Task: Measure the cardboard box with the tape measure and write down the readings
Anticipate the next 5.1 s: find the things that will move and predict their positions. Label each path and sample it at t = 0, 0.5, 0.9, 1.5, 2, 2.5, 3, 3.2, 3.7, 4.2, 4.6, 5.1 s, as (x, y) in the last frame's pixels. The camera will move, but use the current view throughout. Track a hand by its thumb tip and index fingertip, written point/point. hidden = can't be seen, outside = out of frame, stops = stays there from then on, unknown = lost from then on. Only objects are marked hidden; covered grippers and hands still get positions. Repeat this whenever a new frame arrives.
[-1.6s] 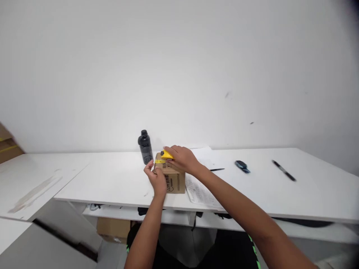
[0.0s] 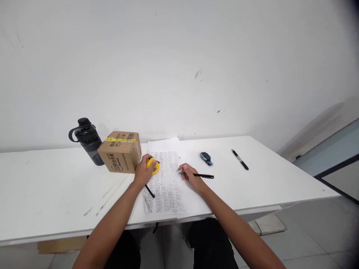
slim all-black pen: (197, 175) (193, 172) (194, 173) (194, 172) (195, 172) (195, 172) (196, 171) (195, 171) (200, 175) (183, 171) (179, 162) (184, 159)
right hand: (184, 167)/(181, 174) (180, 171)/(189, 177) (179, 172)/(188, 179) (180, 171)/(188, 179) (181, 171)/(190, 178) (181, 171)/(189, 179) (183, 169)/(190, 178) (182, 170)/(190, 178) (186, 165)/(186, 174) (186, 166)/(188, 161) (186, 166)/(190, 160) (187, 164)/(192, 158)

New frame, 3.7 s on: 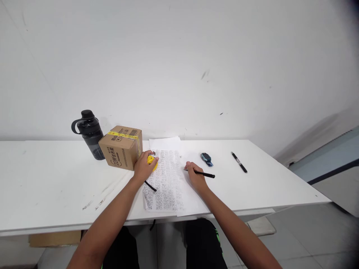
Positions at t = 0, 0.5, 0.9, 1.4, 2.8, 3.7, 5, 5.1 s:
small cardboard box with yellow tape: (121, 147) (121, 147) (121, 147) (121, 147) (118, 153) hidden (105, 198) (108, 204)
yellow tape measure: (152, 162) (152, 162) (152, 163) (152, 162) (156, 155) (156, 166) (67, 163) (80, 163)
slim all-black pen: (201, 173) (183, 169) (180, 160) (185, 157) (183, 164) stops
left hand: (156, 158)/(153, 154) (156, 157)/(154, 157) (155, 157)/(152, 152) (157, 157)/(148, 154) (118, 132)/(109, 126) unknown
right hand: (188, 163)/(186, 172) (187, 164)/(189, 159) (188, 164)/(190, 159) (188, 162)/(193, 156) (162, 154)/(153, 157) (157, 159)/(155, 167) (63, 171)/(79, 151) (67, 172)/(81, 147)

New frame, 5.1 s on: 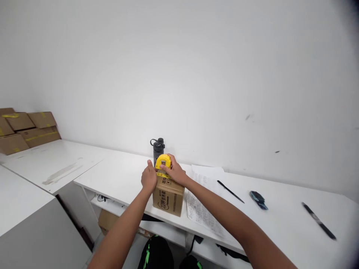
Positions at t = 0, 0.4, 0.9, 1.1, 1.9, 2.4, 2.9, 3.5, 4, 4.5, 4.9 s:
yellow tape measure: (163, 163) (161, 166) (169, 172) (196, 184) (158, 166) (159, 165) (168, 173) (184, 191) stops
left hand: (148, 160)/(157, 171) (152, 165)/(159, 172) (157, 178)/(158, 173) (157, 179)/(160, 173) (158, 186)/(146, 178) (154, 175)/(151, 168) (154, 176)/(156, 171) stops
right hand: (160, 165)/(163, 155) (159, 172)/(160, 159) (168, 178)/(171, 167) (192, 188)/(195, 180) (156, 168)/(161, 159) (158, 168)/(162, 156) (166, 177)/(170, 165) (181, 196)/(185, 180) (182, 198)/(188, 183) stops

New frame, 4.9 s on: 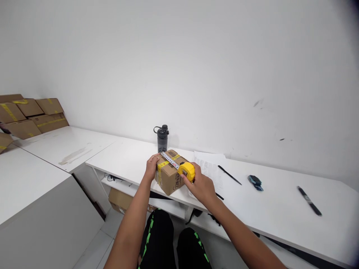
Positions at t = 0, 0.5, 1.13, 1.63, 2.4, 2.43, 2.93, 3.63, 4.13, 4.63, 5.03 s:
small cardboard box with yellow tape: (170, 173) (170, 175) (170, 175) (160, 176) (168, 188) (168, 188) (169, 181) (169, 176) (167, 177) (170, 178) (166, 161)
yellow tape measure: (187, 171) (177, 162) (164, 151) (166, 154) (146, 161) (148, 161) (158, 159) (193, 167) (183, 163) (158, 157) (188, 175)
left hand: (159, 158)/(161, 154) (159, 158)/(160, 154) (158, 158)/(159, 154) (138, 169)/(140, 167) (149, 176)/(149, 171) (150, 174)/(150, 169) (155, 167)/(154, 162) (154, 165)/(154, 161) (153, 165)/(153, 161) (153, 166)/(152, 161) (155, 154)/(153, 151)
right hand: (183, 175)/(190, 164) (175, 166)/(181, 157) (163, 156)/(169, 150) (167, 153)/(168, 151) (145, 169)/(149, 157) (147, 168)/(151, 156) (158, 163)/(160, 150) (193, 173)/(193, 160) (183, 169)/(184, 158) (157, 162)/(162, 155) (185, 181)/(194, 174)

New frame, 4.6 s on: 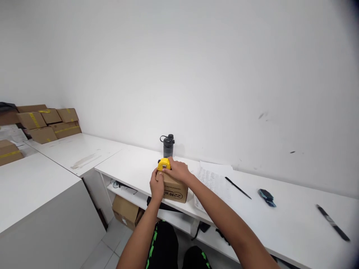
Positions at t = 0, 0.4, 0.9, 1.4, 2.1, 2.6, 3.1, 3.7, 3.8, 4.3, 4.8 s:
small cardboard box with yellow tape: (176, 187) (172, 169) (169, 163) stops
yellow tape measure: (164, 164) (194, 184) (233, 213) (217, 180) (215, 175) stops
slim all-black pen: (238, 188) (238, 188) (238, 188) (238, 180) (249, 191) (247, 192) stops
left hand: (160, 173)/(158, 168) (162, 162)/(160, 159) (237, 209)/(233, 205) (220, 177)/(216, 173) (218, 173)/(216, 168) (217, 171)/(216, 167) (217, 172)/(215, 166) (217, 172)/(214, 166) (217, 172)/(214, 167) (217, 172)/(214, 166) (216, 173)/(208, 166)
right hand: (163, 169)/(168, 163) (191, 189)/(200, 183) (231, 221)/(236, 209) (244, 183)/(244, 185) (231, 184)/(235, 194) (230, 186)/(238, 195) (231, 186)/(236, 196) (232, 187)/(240, 197) (232, 187)/(239, 197) (232, 186)/(238, 197) (233, 186)/(242, 196)

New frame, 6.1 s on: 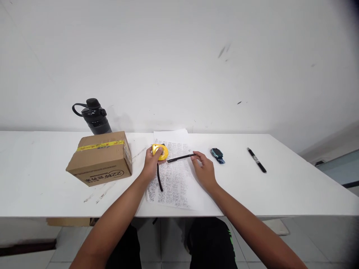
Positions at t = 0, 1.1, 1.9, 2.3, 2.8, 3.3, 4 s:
left hand: (160, 148)/(156, 146) (166, 154)/(153, 149) (167, 156)/(154, 151) (166, 156)/(154, 151) (166, 156)/(154, 151) (166, 156)/(153, 151) (161, 152)/(147, 145)

